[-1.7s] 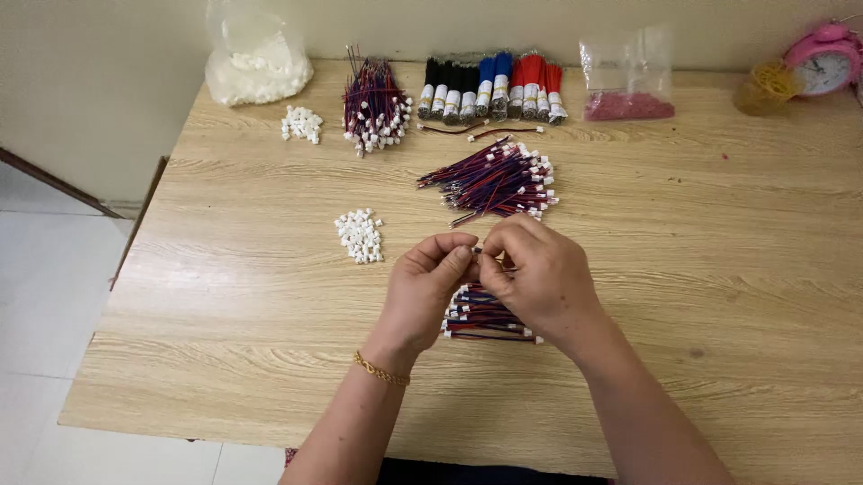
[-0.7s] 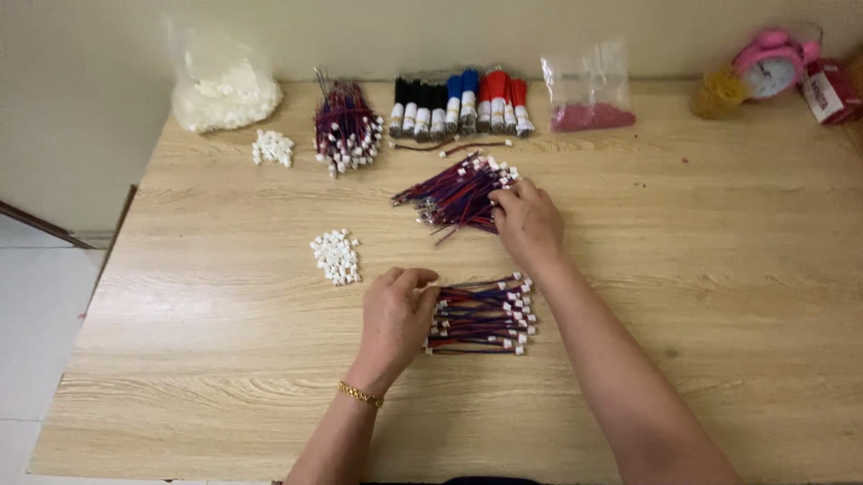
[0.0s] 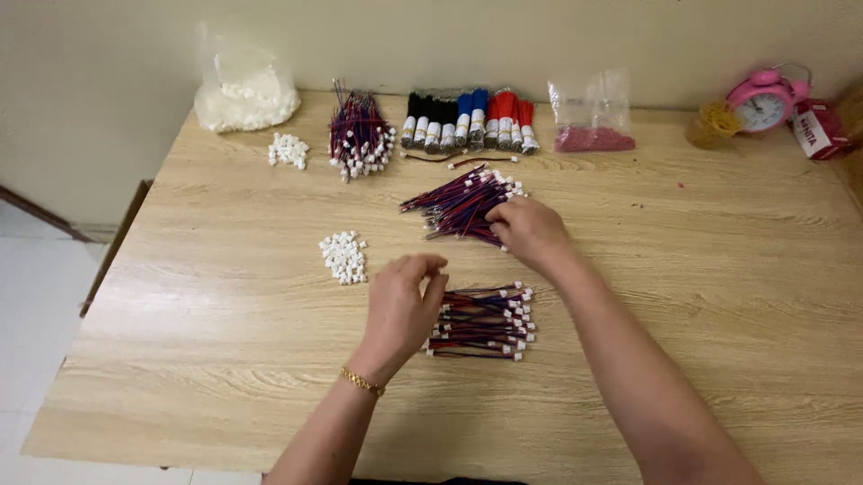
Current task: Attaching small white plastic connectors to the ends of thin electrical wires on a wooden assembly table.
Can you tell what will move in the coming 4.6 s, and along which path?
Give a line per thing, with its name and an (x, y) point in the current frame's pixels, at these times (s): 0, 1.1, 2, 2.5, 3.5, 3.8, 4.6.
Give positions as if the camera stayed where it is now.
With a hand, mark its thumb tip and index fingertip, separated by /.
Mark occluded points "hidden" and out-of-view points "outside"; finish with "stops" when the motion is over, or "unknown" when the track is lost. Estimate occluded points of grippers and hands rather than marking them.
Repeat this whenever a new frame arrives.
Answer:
red and blue wire lead: hidden (472, 262) (469, 267) (461, 269) (482, 272) (484, 271) (480, 278)
left hand: (444, 277)/(448, 264) (476, 265)/(480, 258) (442, 274)/(448, 280) (432, 266)/(441, 269) (431, 265)/(421, 248) (365, 246)/(361, 244) (440, 271)/(445, 260)
right hand: (496, 231)/(491, 222) (488, 266)/(483, 233) (486, 273)/(479, 247) (468, 274)/(467, 277) (471, 269)/(470, 266) (475, 269)/(476, 273) (469, 279)/(473, 282)

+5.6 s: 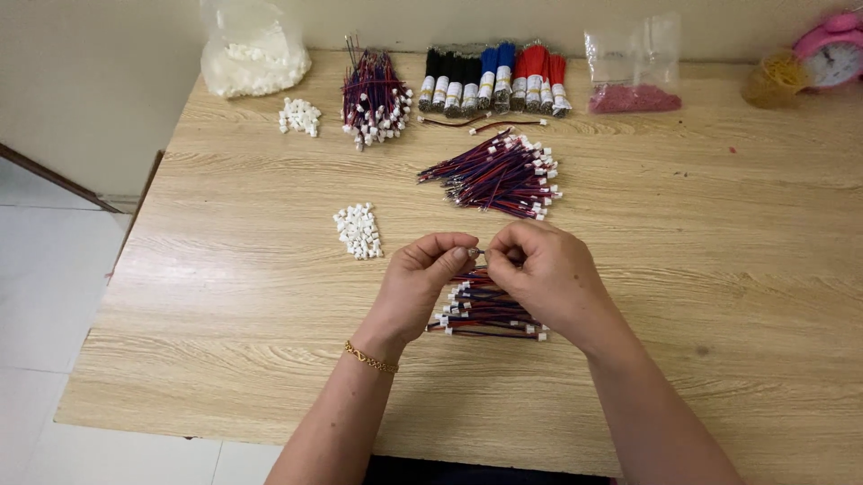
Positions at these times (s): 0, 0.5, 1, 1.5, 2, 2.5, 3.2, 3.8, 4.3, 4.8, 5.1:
red and blue wire lead: hidden hidden hidden hidden hidden hidden hidden (505, 205) (508, 235) (499, 249) (513, 239)
small white plastic connector: (475, 251) (475, 251) (480, 246) (471, 241) (471, 242) (479, 245) (458, 268) hidden hidden hidden hidden
left hand: (464, 250)/(471, 241) (469, 249)/(474, 238) (473, 245)/(479, 238) (462, 239)/(470, 234) (463, 240)/(471, 234) (472, 244)/(476, 236) (452, 273)/(453, 269) (454, 257)/(457, 242) (513, 240)/(522, 210) (512, 246)/(519, 248) (458, 249)/(465, 253)
right hand: (485, 258)/(492, 263) (495, 255)/(495, 260) (491, 248)/(494, 250) (487, 253)/(486, 250) (495, 247)/(501, 252) (497, 247)/(502, 253) (538, 233)/(540, 223) (540, 221)/(546, 212) (537, 246)/(519, 236) (536, 253)/(529, 228) (577, 234)/(578, 207)

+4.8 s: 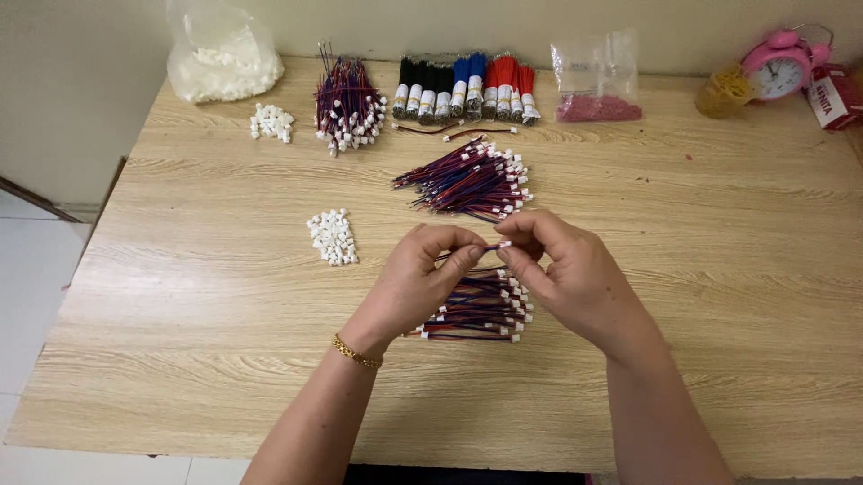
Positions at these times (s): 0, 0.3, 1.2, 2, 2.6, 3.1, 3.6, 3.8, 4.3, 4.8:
red and blue wire lead: (472, 251) (485, 240) (464, 246) (464, 250) (495, 234) (498, 230) (505, 221) (503, 224) (497, 230) (499, 238)
small white plastic connector: hidden hidden hidden hidden hidden hidden (459, 208) (461, 215) (463, 225) (461, 232)
left hand: (484, 247)/(491, 249) (432, 251)/(440, 255) (444, 248)/(450, 249) (446, 250)/(448, 252) (347, 207)/(339, 205) (372, 196)/(369, 185) (458, 210)/(460, 198) (463, 222)/(463, 206) (462, 231)/(464, 215) (462, 237)/(464, 222)
right hand: (507, 253)/(499, 229) (546, 234)/(546, 209) (471, 251)/(471, 250) (468, 248)/(461, 248) (485, 232)/(483, 232) (488, 230)/(487, 232) (496, 220)/(496, 226) (494, 219)/(496, 224) (482, 229)/(489, 233) (479, 232)/(488, 236)

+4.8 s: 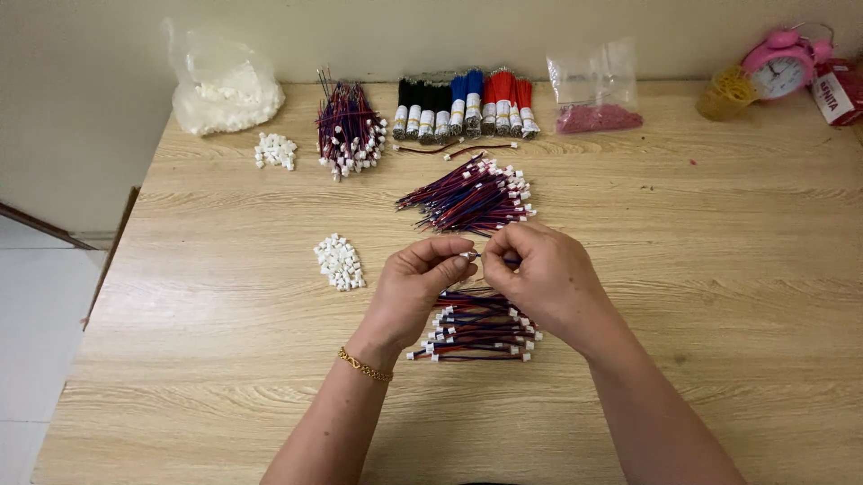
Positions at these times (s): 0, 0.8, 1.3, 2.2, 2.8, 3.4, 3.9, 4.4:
red and blue wire lead: (504, 260) (505, 270) (504, 271) (491, 264) (482, 265) (485, 265) (485, 263) (476, 264)
left hand: (467, 260)/(469, 244) (465, 265)/(470, 253) (467, 268)/(470, 256) (463, 264)/(466, 255) (446, 257)/(452, 249) stops
right hand: (484, 257)/(493, 260) (485, 271)/(494, 274) (487, 273)/(494, 275) (476, 263)/(478, 268) (467, 267)/(467, 267) (472, 260)/(478, 266) (474, 258)/(480, 265) (462, 265)/(465, 265)

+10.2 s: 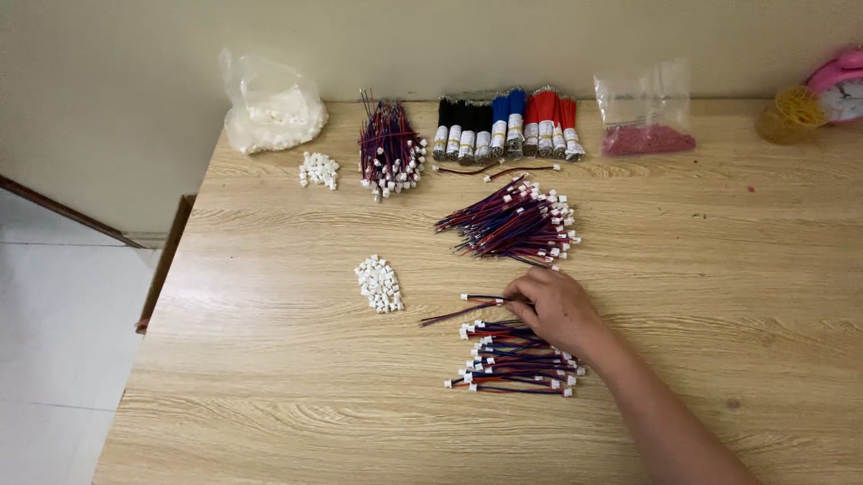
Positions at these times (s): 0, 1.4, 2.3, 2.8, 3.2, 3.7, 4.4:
large bunch of red and blue wires with white connectors: hidden hidden (597, 230) (819, 249) (826, 248) stops
right hand: (509, 305)/(508, 297) (478, 307)/(479, 271) (548, 295)/(571, 219) (791, 239)/(818, 234) (763, 211)/(830, 196) (529, 231)/(526, 230) (512, 319)/(522, 310)

